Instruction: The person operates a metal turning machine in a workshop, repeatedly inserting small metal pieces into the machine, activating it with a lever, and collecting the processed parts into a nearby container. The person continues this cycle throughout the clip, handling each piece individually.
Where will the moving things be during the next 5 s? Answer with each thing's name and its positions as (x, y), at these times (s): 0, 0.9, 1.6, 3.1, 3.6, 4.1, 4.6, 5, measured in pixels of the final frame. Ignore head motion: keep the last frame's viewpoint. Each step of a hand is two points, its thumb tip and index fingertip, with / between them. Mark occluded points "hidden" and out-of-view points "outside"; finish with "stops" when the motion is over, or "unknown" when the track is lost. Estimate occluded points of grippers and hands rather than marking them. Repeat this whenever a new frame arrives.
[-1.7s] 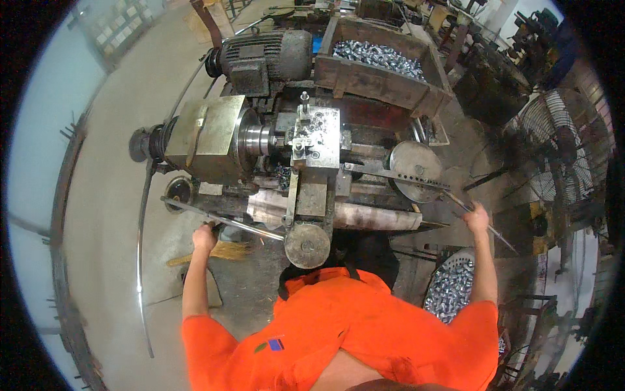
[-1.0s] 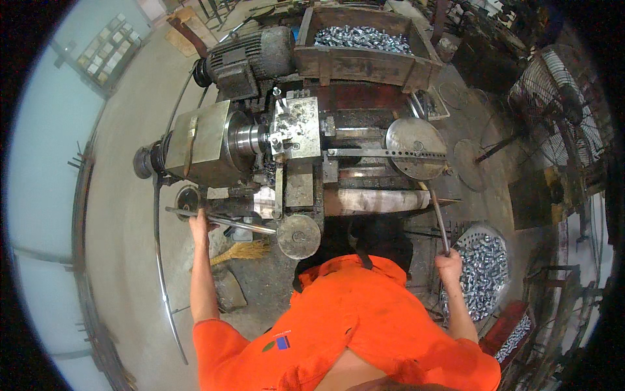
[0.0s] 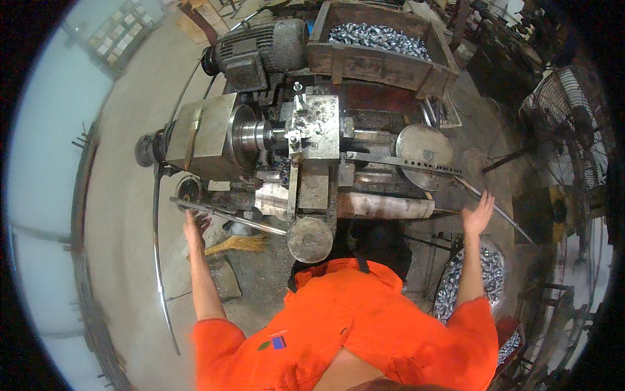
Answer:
long curved steel collet lever: (156, 256) (156, 256) (146, 251) (157, 213) (171, 245) (177, 245) (183, 261) (184, 266)
small shiny metal piece: (278, 135) (278, 135) (266, 135) hidden hidden hidden hidden hidden
small shiny metal piece: hidden hidden hidden (479, 247) (484, 239) (488, 214) (288, 127) (276, 129)
left hand: (196, 210)/(202, 212) (236, 235)/(227, 230) (151, 252)/(145, 260) (169, 230)/(168, 238) (178, 241)/(179, 244) (183, 241)/(184, 244) (194, 273)/(184, 271) (193, 277)/(185, 279)
right hand: (469, 208)/(487, 191) (410, 165)/(407, 150) (270, 152)/(269, 143) (475, 249)/(481, 247) (481, 243)/(486, 243) (488, 217)/(485, 213) (296, 144)/(291, 137) (276, 137)/(276, 132)

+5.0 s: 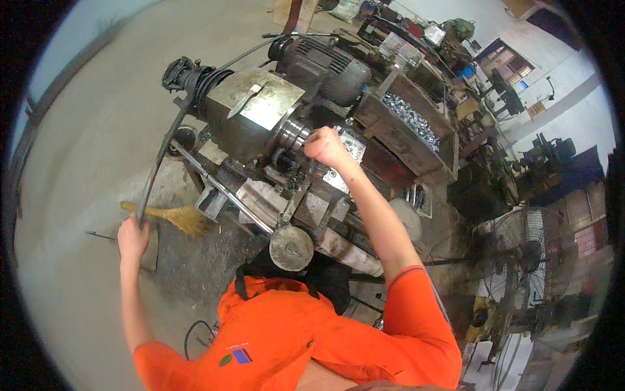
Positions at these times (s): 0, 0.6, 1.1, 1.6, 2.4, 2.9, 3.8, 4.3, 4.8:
steel carriage feed lever: (442, 306) (442, 306) (442, 306) (428, 293) (388, 294) (430, 290) (435, 293) stops
long curved steel collet lever: (143, 207) (114, 161) (116, 182) (116, 182) (116, 182) (116, 182) (116, 182) (116, 182) (120, 166)
steel tool block slide: (350, 154) (350, 154) (350, 154) (328, 159) (332, 157) (340, 160) stops
small shiny metal piece: (308, 142) (319, 142) (307, 147) (307, 147) (307, 147) (307, 147) (307, 147) (311, 147) (294, 141)
left hand: (145, 224)/(135, 220) (97, 177)/(96, 172) (204, 212)/(199, 201) (179, 161)/(177, 165) (194, 154)/(191, 163) (200, 157)/(198, 165) (206, 209)/(197, 203) (119, 156)/(115, 150) (122, 176)/(112, 179)
right hand: (309, 148)/(308, 144) (314, 147)/(317, 144) (404, 245)/(404, 237) (425, 306)/(433, 302) (369, 329)/(372, 326) (427, 295)/(441, 290) (393, 272)/(398, 263) (316, 154)/(317, 146) (298, 157)/(301, 150)

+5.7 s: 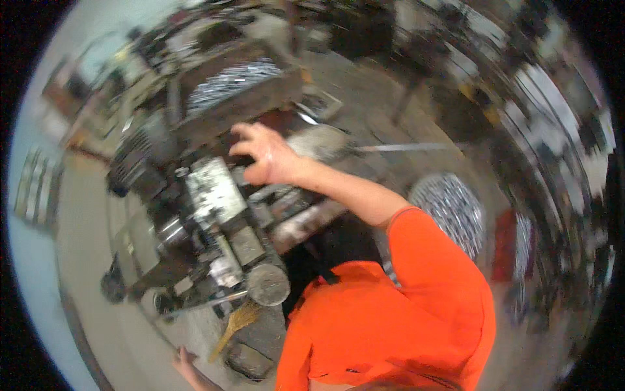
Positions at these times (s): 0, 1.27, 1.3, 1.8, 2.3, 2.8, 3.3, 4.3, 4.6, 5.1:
long curved steel collet lever: hidden (181, 353) (182, 355) (197, 378) (197, 378) (197, 378) (197, 378) (199, 373) (201, 369) (169, 375)
small shiny metal piece: hidden (431, 180) (430, 182) (333, 207) (257, 260) (225, 274) (238, 270) (193, 217) stops
left hand: (180, 346)/(180, 346) (187, 348)/(190, 349) (188, 347)/(190, 347) (204, 283)/(203, 277) (242, 259)/(258, 262) (210, 279)/(226, 287) (232, 275)/(225, 265) (214, 382)/(202, 380) (214, 369)/(210, 374) (177, 386)/(171, 383)
right hand: (250, 171)/(235, 153) (425, 184)/(429, 181) (426, 183)/(430, 181) (340, 214)/(324, 207) (282, 275)/(257, 271) (291, 379)/(260, 387) (260, 288)/(244, 284) (198, 227)/(194, 225) (190, 226)/(192, 220) (190, 227)/(191, 222)

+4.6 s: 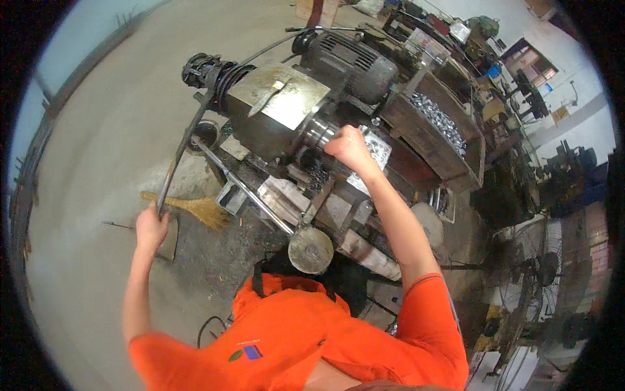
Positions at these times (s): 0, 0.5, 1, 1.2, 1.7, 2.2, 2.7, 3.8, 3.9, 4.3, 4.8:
steel carriage feed lever: (450, 299) (450, 299) (450, 299) (449, 296) (418, 295) (404, 296) (428, 288) (452, 297) stops
long curved steel collet lever: (161, 200) (127, 160) (132, 182) (132, 182) (132, 182) (132, 182) (132, 182) (132, 182) (132, 182) (139, 181) (125, 165)
small shiny metal piece: (330, 141) (336, 141) (327, 144) (327, 144) (327, 144) (327, 144) (327, 144) (327, 144) (327, 144) (346, 146) (333, 142)
left hand: (166, 215)/(157, 212) (117, 172)/(117, 164) (212, 197)/(213, 192) (214, 192)/(213, 186) (217, 152)/(215, 155) (216, 152)/(213, 158) (215, 150)/(213, 159) (223, 204)/(216, 195) (224, 202)/(218, 193) (158, 164)/(152, 153) (127, 167)/(119, 171)
right hand: (333, 146)/(337, 145) (334, 147)/(336, 145) (427, 256)/(428, 250) (439, 286)/(449, 276) (414, 324)/(418, 326) (387, 328)/(388, 328) (430, 314)/(440, 310) (413, 277)/(421, 265) (420, 256)/(427, 243) (348, 157)/(348, 144) (329, 153)/(329, 149)

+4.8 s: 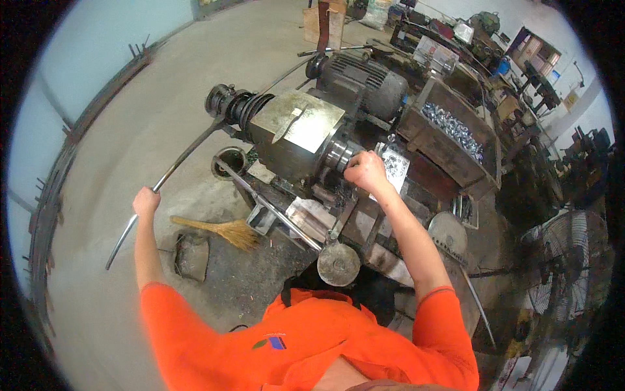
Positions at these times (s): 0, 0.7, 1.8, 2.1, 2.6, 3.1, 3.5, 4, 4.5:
long curved steel collet lever: (156, 189) (193, 213) (202, 209) (202, 209) (202, 209) (202, 209) (195, 215) (193, 217) (160, 179)
small shiny metal piece: (354, 161) (381, 155) hidden hidden hidden hidden hidden hidden hidden
small shiny metal piece: hidden hidden (438, 346) (435, 333) (437, 339) (441, 242) (354, 163) (355, 158) (362, 167)
left hand: (159, 191)/(150, 194) (199, 226)/(186, 223) (290, 196)/(285, 193) (291, 195)/(287, 190) (304, 204)/(299, 200) (296, 203)/(295, 196) (191, 226)/(185, 217) (196, 232)/(186, 226) (147, 192)/(145, 187)
right hand: (351, 172)/(350, 168) (385, 167)/(389, 162) (435, 347)/(437, 345) (433, 334)/(434, 338) (433, 342)/(434, 341) (445, 259)/(438, 246) (356, 173)/(356, 169) (355, 158)/(358, 160) (377, 163)/(375, 160)

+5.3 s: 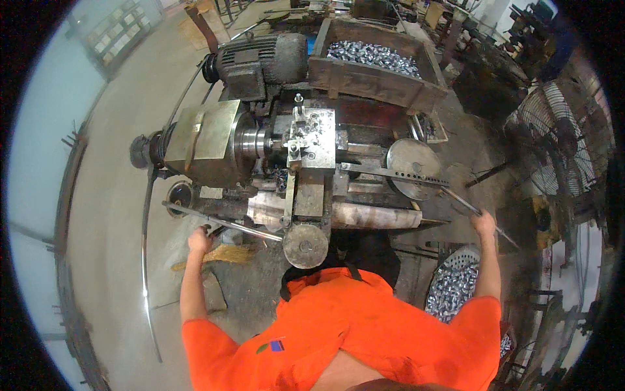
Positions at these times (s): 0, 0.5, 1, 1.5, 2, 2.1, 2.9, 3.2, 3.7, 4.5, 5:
steel carriage feed lever: (478, 212) (446, 236) (429, 238) (472, 218) (478, 220) stops
long curved steel collet lever: (144, 262) (144, 262) (144, 262) (144, 262) (144, 262) (144, 262) (148, 254) (149, 266) (170, 263) (166, 243) (166, 243)
left hand: (212, 234)/(209, 227) (195, 206)/(196, 209) (193, 205)/(196, 211) (198, 205)/(202, 214) (230, 232)/(219, 234) (236, 232)/(228, 236) (155, 241)/(151, 236) (149, 267)/(151, 279) (181, 275)/(175, 283) (240, 207)/(234, 205) (239, 202)/(232, 201)
right hand: (476, 220)/(482, 208) (451, 267)/(456, 266) (429, 278)/(430, 277) (476, 227)/(485, 217) (421, 254)/(426, 243) (416, 256)/(420, 246) (287, 155)/(284, 146) (271, 158)/(272, 150) (283, 157)/(286, 150) (394, 244)/(396, 229) (439, 272)/(440, 267)

